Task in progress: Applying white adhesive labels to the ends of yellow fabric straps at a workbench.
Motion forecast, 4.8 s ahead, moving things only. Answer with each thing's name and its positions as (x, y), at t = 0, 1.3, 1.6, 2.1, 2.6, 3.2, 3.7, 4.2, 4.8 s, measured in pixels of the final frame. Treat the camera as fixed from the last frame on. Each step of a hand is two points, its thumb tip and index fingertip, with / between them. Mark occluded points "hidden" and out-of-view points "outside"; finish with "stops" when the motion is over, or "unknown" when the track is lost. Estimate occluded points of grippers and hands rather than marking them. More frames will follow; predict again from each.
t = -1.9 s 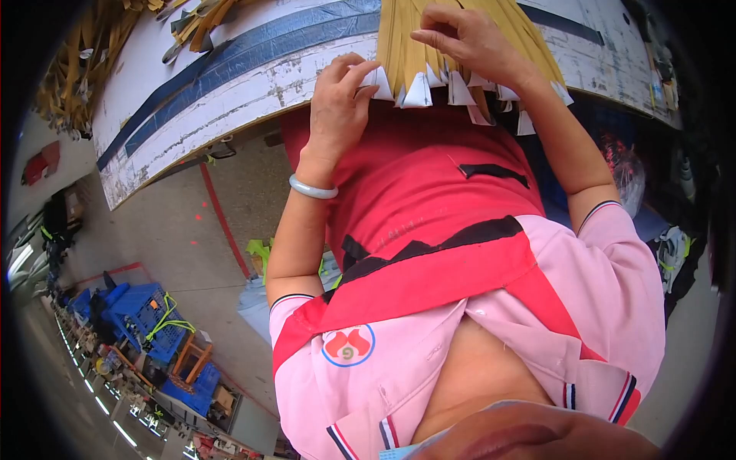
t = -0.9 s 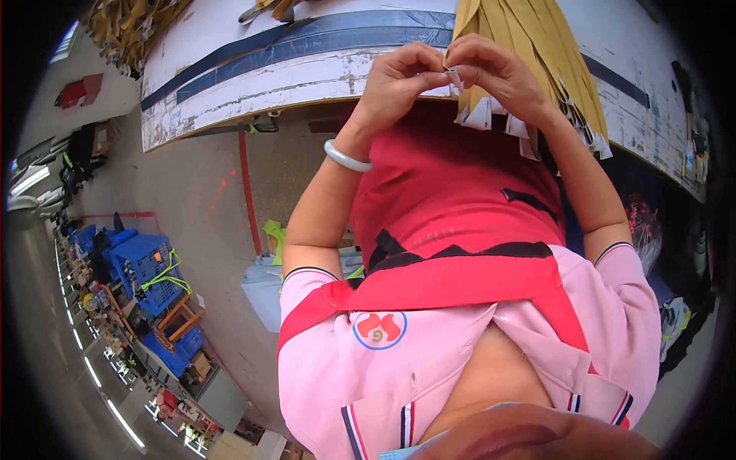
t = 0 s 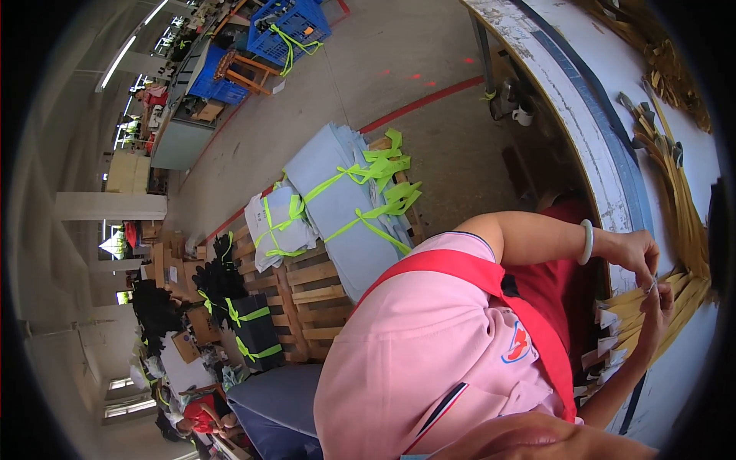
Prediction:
yellow fabric strap with white tip: (659, 282) (662, 271) (650, 133) hidden hidden hidden hidden hidden hidden
yellow fabric strap with white tip: hidden (622, 298) (622, 298) (616, 295) (619, 299) (634, 302) (631, 290) (635, 287) (647, 280)
left hand: (648, 290)/(648, 280) (646, 253)/(642, 251) (630, 137)/(632, 131) (600, 295)/(604, 294) (607, 303)/(613, 303) (627, 304)/(632, 303) (628, 292)/(629, 287) (626, 287)/(630, 288) (638, 261)/(635, 259)
right hand: (653, 289)/(652, 292) (649, 288)/(640, 296) (650, 323)/(640, 326) (632, 327)/(631, 330) (608, 315)/(612, 316) (632, 312)/(631, 309) (631, 298)/(632, 304) (637, 298)/(639, 293) (649, 302)/(641, 307)

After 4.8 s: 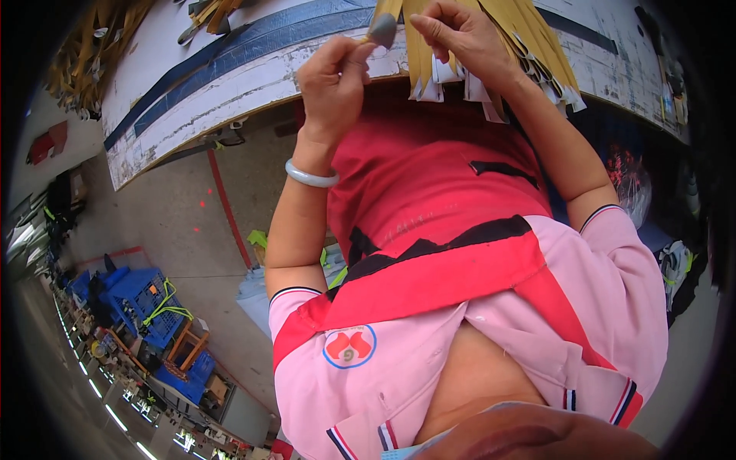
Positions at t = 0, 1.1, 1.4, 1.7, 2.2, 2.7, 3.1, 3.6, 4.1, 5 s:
yellow fabric strap with white tip: hidden (414, 4) (412, 5) outside outside outside (407, 1) outside outside (394, 10)
left hand: (351, 42)/(350, 46) (459, 58)/(452, 47) (451, 54)/(448, 47) (449, 47)/(445, 46) (424, 28)/(416, 22) (422, 24)/(417, 19) (425, 15)/(421, 12) (423, 12)/(413, 7) (385, 17)/(381, 15) (394, 41)/(388, 42)
right hand: (422, 13)/(430, 27) (466, 28)/(468, 30) (437, 20)/(440, 21) (445, 18)/(447, 19) (422, 16)/(414, 11) (422, 14)/(411, 9) (423, 9)/(424, 11) outside (391, 5)/(398, 1) (404, 16)/(410, 22)

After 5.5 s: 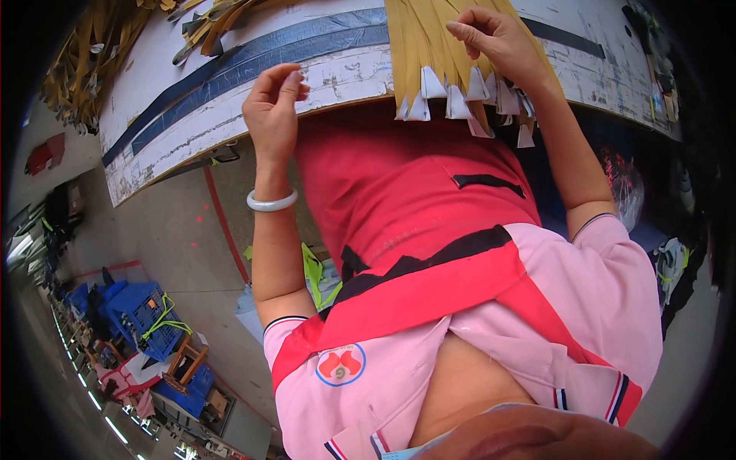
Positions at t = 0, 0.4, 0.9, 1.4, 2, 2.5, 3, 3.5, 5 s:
yellow fabric strap with white tip: (423, 55) (428, 69) (422, 70) (402, 47) (410, 21) (394, 42) (207, 34) hidden hidden
left hand: (290, 75)/(292, 71) (428, 96)/(441, 78) (411, 81)/(412, 73) (393, 55)/(396, 46) (402, 64)/(396, 61) (391, 57)/(387, 54) (224, 62)/(226, 55) (421, 40)/(417, 27) (406, 65)/(402, 52)
right hand: (453, 23)/(459, 34) (438, 49)/(442, 48) (422, 62)/(424, 59) (409, 57)/(408, 50) (411, 26)/(419, 23) (396, 33)/(402, 47) (439, 22)/(449, 36) (443, 33)/(452, 38) (419, 56)/(423, 56)

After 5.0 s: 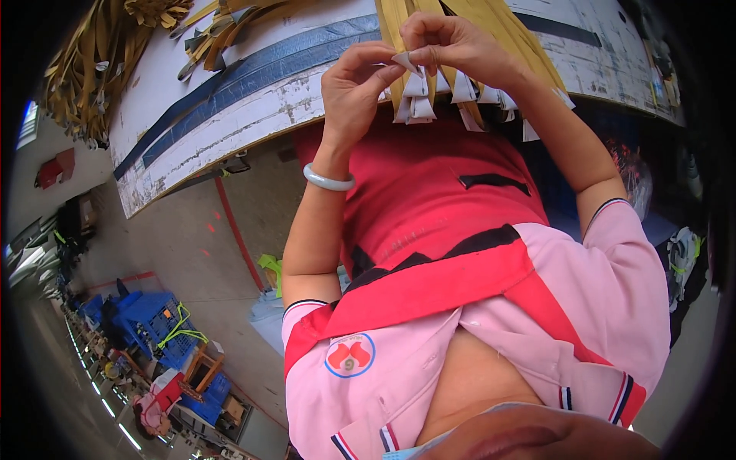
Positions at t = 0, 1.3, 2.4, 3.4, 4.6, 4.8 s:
yellow fabric strap with white tip: (400, 51) (382, 53) (203, 54) hidden hidden hidden
yellow fabric strap with white tip: hidden hidden (409, 60) (409, 80) (377, 47) (377, 44)
left hand: (398, 70)/(393, 57) (380, 64)/(374, 68) (221, 79)/(215, 75) (400, 89)/(403, 81) (380, 57)/(377, 59) (377, 57)/(370, 46)
right hand: (409, 60)/(414, 59) (389, 62)/(396, 61) (439, 10)/(447, 22) (426, 94)/(422, 85) (386, 52)/(394, 45) (384, 45)/(382, 37)

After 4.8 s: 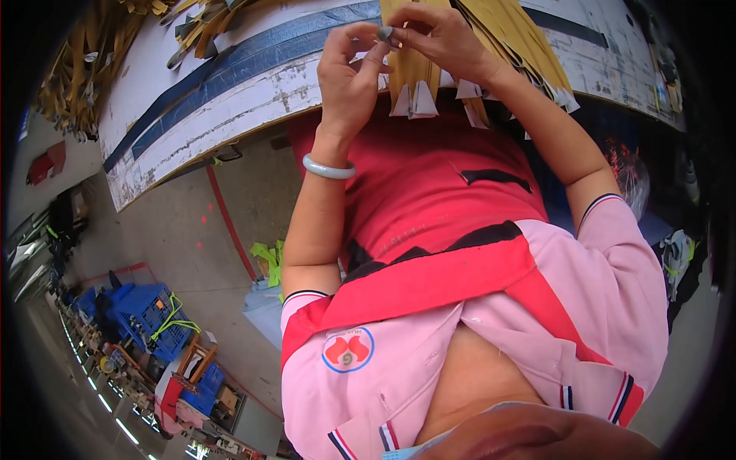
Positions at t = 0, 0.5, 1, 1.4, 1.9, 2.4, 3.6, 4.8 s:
yellow fabric strap with white tip: (386, 31) (384, 26) (347, 18) (193, 47) hidden hidden hidden hidden
yellow fabric strap with white tip: hidden (400, 78) (400, 78) (400, 78) (384, 97) (370, 72) (373, 60) (184, 57)
left hand: (385, 44)/(378, 33) (367, 47)/(366, 48) (312, 36)/(312, 37) (377, 101)/(369, 100) (384, 105)/(383, 97) (371, 85)/(362, 63) (368, 74)/(364, 69) (413, 107)/(436, 95)
right hand: (394, 32)/(392, 24) outside/(441, 8) outside/(436, 14) (409, 81)/(415, 72) (396, 105)/(394, 93) (377, 70)/(382, 73) (380, 54)/(391, 52) (421, 52)/(432, 55)

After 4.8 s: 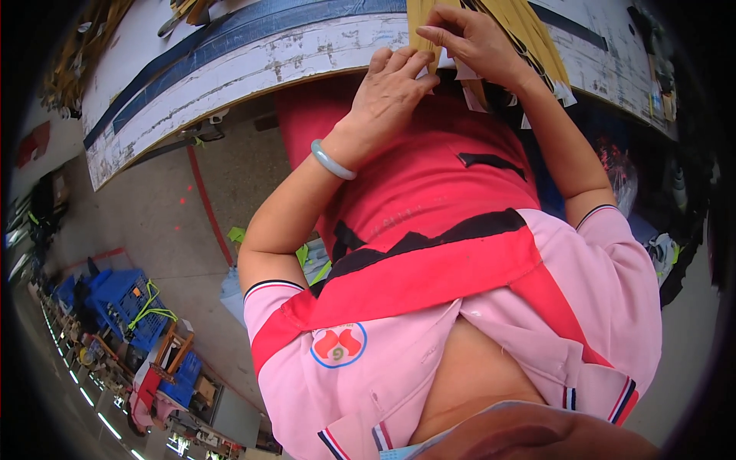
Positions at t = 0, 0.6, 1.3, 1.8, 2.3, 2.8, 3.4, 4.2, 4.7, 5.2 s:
yellow fabric strap with white tip: (423, 52) (402, 43) (397, 30) (400, 27) outside (192, 6) hidden hidden hidden hidden
yellow fabric strap with white tip: hidden (417, 68) (417, 68) (417, 68) (417, 68) (413, 59) (388, 71) (391, 41) (385, 39) (353, 10)
left hand: (410, 84)/(435, 74) (403, 69)/(403, 62) (392, 49)/(392, 38) (381, 32)/(380, 21) (272, 16)/(266, 13) (407, 89)/(395, 82) (391, 85)/(381, 59) (384, 58)/(385, 50) (371, 47)/(365, 39) (307, 36)/(305, 40)
right hand: (424, 30)/(435, 34) (426, 43)/(422, 42) (408, 43)/(411, 49) (406, 27)/(401, 25) outside/(436, 2) (432, 42)/(435, 35) (394, 74)/(393, 64) (393, 54)/(401, 52) (391, 37)/(394, 33) (410, 12)/(419, 23)

